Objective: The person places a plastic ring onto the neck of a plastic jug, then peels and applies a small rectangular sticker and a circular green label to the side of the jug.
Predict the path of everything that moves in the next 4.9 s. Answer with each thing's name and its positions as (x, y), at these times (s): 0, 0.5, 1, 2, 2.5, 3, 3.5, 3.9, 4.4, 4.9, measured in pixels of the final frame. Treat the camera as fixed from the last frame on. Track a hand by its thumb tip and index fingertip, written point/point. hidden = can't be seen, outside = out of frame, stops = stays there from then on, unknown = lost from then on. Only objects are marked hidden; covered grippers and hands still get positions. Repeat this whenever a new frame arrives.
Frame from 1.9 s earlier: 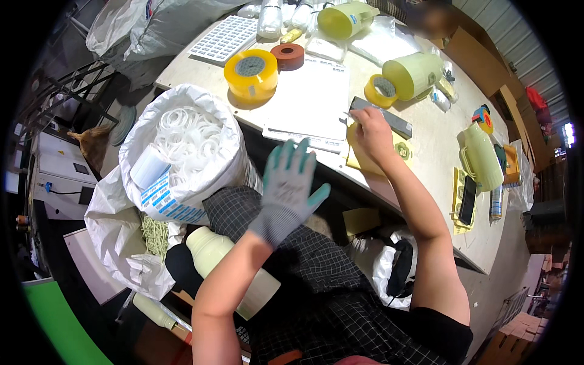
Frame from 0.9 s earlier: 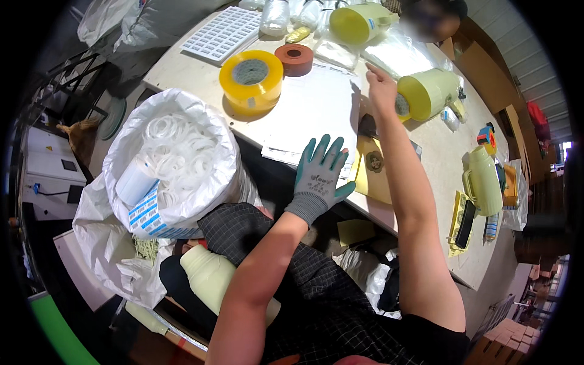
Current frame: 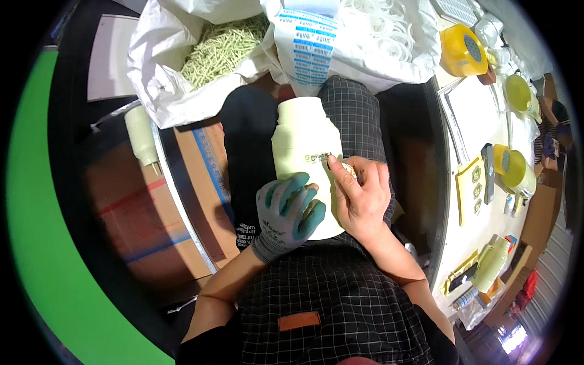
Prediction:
pale green plastic jug: (308, 166) (310, 166) (308, 166) (328, 148) (328, 148) (328, 148) (328, 148) (328, 148) (311, 166) (311, 163)
small blade tool with taped handle: (348, 170) (344, 173) (357, 162) (473, 197) (475, 193) (475, 192) (483, 216) (437, 176) (338, 145) (339, 126)
round green flower label: (476, 191) (476, 191) (476, 191) (476, 191) (476, 191) (474, 190) (484, 211) (424, 184) (310, 176) (309, 167)
left hand: (314, 203)/(315, 188) (321, 208)/(318, 187) (323, 204)/(314, 177) (349, 98)/(349, 70) (464, 188)/(469, 174) (462, 188)/(468, 172) (452, 199)/(469, 178) (383, 244)/(397, 229) (313, 214)/(293, 184) (302, 210)/(304, 182)
right hand: (337, 176)/(330, 156) (334, 184)/(325, 160) (358, 175)/(354, 151) (471, 196)/(471, 196) (476, 191)/(478, 194) (475, 188)/(479, 193) (478, 209)/(485, 216) (423, 177)/(438, 177) (316, 157)/(339, 147) (321, 150)/(346, 124)

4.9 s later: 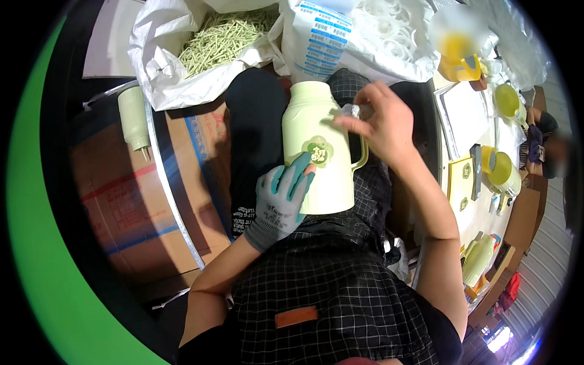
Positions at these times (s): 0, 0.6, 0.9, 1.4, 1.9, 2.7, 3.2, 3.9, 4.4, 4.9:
pale green plastic jug: (318, 149) (420, 116) (528, 144) (522, 144) stops
small blade tool with taped handle: (351, 111) (422, 140) (442, 151) (464, 164) (470, 182) stops
blank white backing sheet: (464, 117) (464, 117) (464, 117) (464, 117) (467, 110) (381, 156) hidden hidden hidden hidden
sheet of small logo stickers: hidden hidden hidden hidden hidden (508, 154) (508, 154) (476, 117) (469, 116) (473, 117)
round green flower label: (318, 151) (461, 111) hidden hidden hidden hidden hidden hidden hidden hidden
left hand: (305, 197)/(310, 168) (366, 194)/(381, 166) (385, 208)/(402, 190) (368, 203)/(378, 182) (367, 205)/(374, 185) (357, 201)/(370, 186) (361, 197)/(376, 182) (428, 119)/(443, 110) (427, 113)/(438, 107) (428, 119)/(434, 113)
right hand: (332, 134)/(355, 111) (431, 161)/(452, 144) (526, 152)/(536, 157) (458, 158)/(470, 157) (450, 114)/(451, 114) (391, 186)/(388, 182) (402, 206)/(400, 200) (481, 104)/(480, 100) (473, 99)/(473, 97) (467, 101)/(474, 98)

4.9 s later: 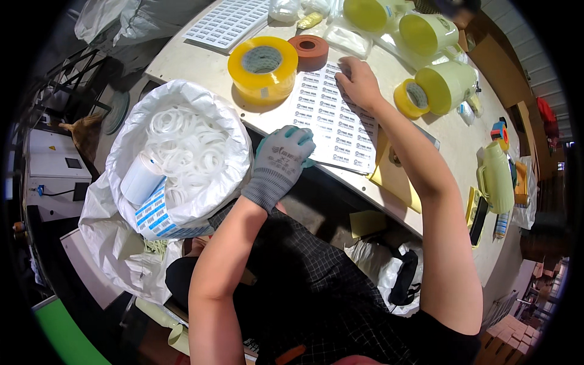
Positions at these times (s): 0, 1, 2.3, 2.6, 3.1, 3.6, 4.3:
pale green plastic jug: hidden hidden (156, 351) (222, 313) (227, 328) (233, 333) (181, 330)
red-brown tape roll: (308, 52) (389, 72) (378, 81) stops
left hand: (310, 160)/(309, 147) (314, 157)/(316, 144) (176, 356)/(170, 353) (211, 340)/(202, 326) (250, 337)/(229, 332) (263, 346)/(246, 337) (214, 335)/(184, 341)
right hand: (337, 74)/(340, 59) (382, 80)/(393, 73) (233, 324)/(217, 308) (243, 341)/(217, 268) (237, 341)/(208, 315) (244, 339)/(217, 327) (200, 338)/(166, 332)

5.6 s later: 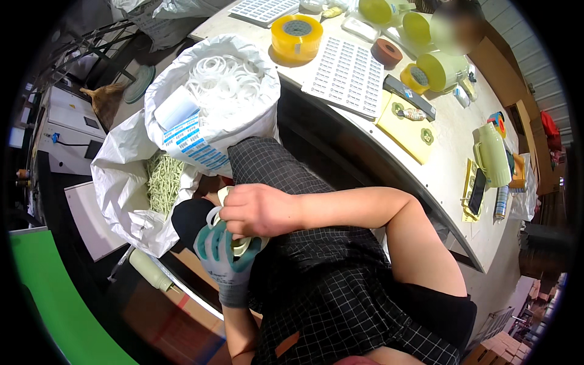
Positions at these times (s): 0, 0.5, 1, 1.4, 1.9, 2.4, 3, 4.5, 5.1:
pale green plastic jug: (233, 224) (235, 221) (247, 219) (284, 223) (279, 241) (278, 239) (262, 226) (247, 221) (247, 221)
small blade tool with taped handle: (413, 114) (413, 114) (413, 114) (413, 114) (413, 114) (413, 114) (413, 114) (408, 111) (351, 54)
blue and white barcode sticker: hidden hidden hidden hidden hidden (202, 193) (207, 252) hidden hidden
left hand: (250, 238)/(228, 224) (240, 237)/(221, 222) (226, 225)/(222, 218) (263, 239)/(246, 226) (216, 175)/(207, 171) (200, 203)/(193, 195) (204, 262)/(205, 258) (285, 191)/(269, 164) (358, 127)/(354, 97)
right hand: (242, 237)/(240, 223) (257, 249)/(247, 233) (258, 249)/(248, 231) (315, 243)/(308, 197) (325, 249)/(292, 210) (323, 251)/(293, 207) (308, 257)/(285, 214) (411, 115)/(406, 105) (348, 58)/(347, 51)

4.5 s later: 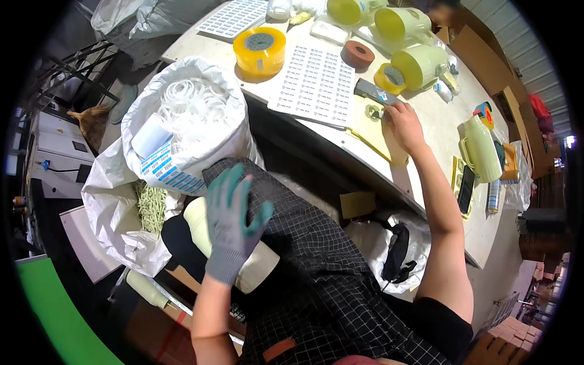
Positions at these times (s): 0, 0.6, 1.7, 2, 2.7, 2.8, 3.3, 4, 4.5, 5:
pale green plastic jug: (232, 246) (232, 246) (232, 246) (235, 238) (236, 242) (236, 241) (232, 240) (216, 254) (229, 223) (229, 223)
small blade tool with taped handle: (387, 113) (323, 59) (259, 175) (238, 222) (239, 234) (239, 233) (242, 226) (234, 261) (400, 122) (389, 109)
small rectangular logo sticker: hidden (316, 59) (253, 121) (226, 228) (230, 238) (231, 236) (234, 232) hidden hidden hidden
left hand: (260, 210)/(242, 185) (335, 136)/(329, 105) (330, 215)/(322, 198) (246, 258)/(230, 250) (253, 266)/(237, 261) (254, 266)/(237, 260) (249, 261)/(239, 246) (176, 230)/(178, 215) (278, 164)/(273, 146) (366, 123)/(366, 105)
right hand: (390, 117)/(385, 107) (321, 64)/(320, 57) (275, 135)/(261, 124) (247, 229)/(227, 223) (253, 237)/(229, 234) (253, 236)/(229, 233) (256, 226)/(234, 223) (240, 265)/(225, 247) (398, 121)/(397, 119) (386, 108)/(390, 110)

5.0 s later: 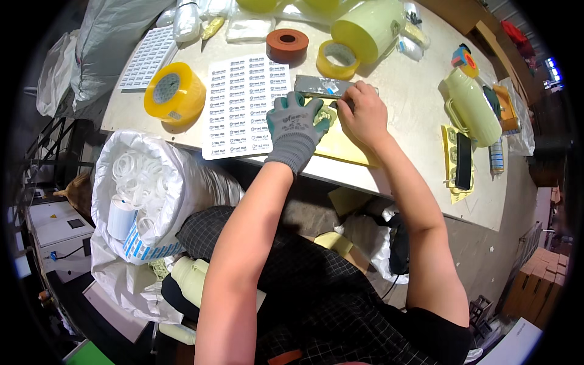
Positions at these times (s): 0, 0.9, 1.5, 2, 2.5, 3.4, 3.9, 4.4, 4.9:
pale green plastic jug: (201, 283) (201, 283) (207, 312) (201, 320) (199, 316) outside (256, 49) stops
pale green plastic jug: (177, 332) (177, 332) (177, 332) (177, 332) (177, 332) (177, 332) (187, 338) (189, 327) (159, 325)
small blade tool with taped handle: (343, 104) (284, 208) (178, 324) (183, 316) (209, 348) hidden hidden hidden (282, 323)
round green flower label: (324, 115) (270, 235) (206, 312) (215, 303) (197, 314) hidden hidden hidden hidden
left hand: (323, 125)/(317, 103) (308, 240)/(298, 203) (252, 307)/(221, 317) (255, 308)/(228, 303) (236, 324)/(217, 318) (236, 305)/(217, 301) (211, 337)/(218, 341) (204, 325)/(207, 342) (199, 349)/(184, 361)
right hand: (342, 101)/(347, 101) (286, 204)/(300, 185) (204, 295)/(205, 277) (205, 286)/(198, 271) (246, 317)/(212, 305) (352, 30)/(363, 16) (336, 73)/(348, 50) (229, 222)/(201, 215) (223, 327)/(187, 333)

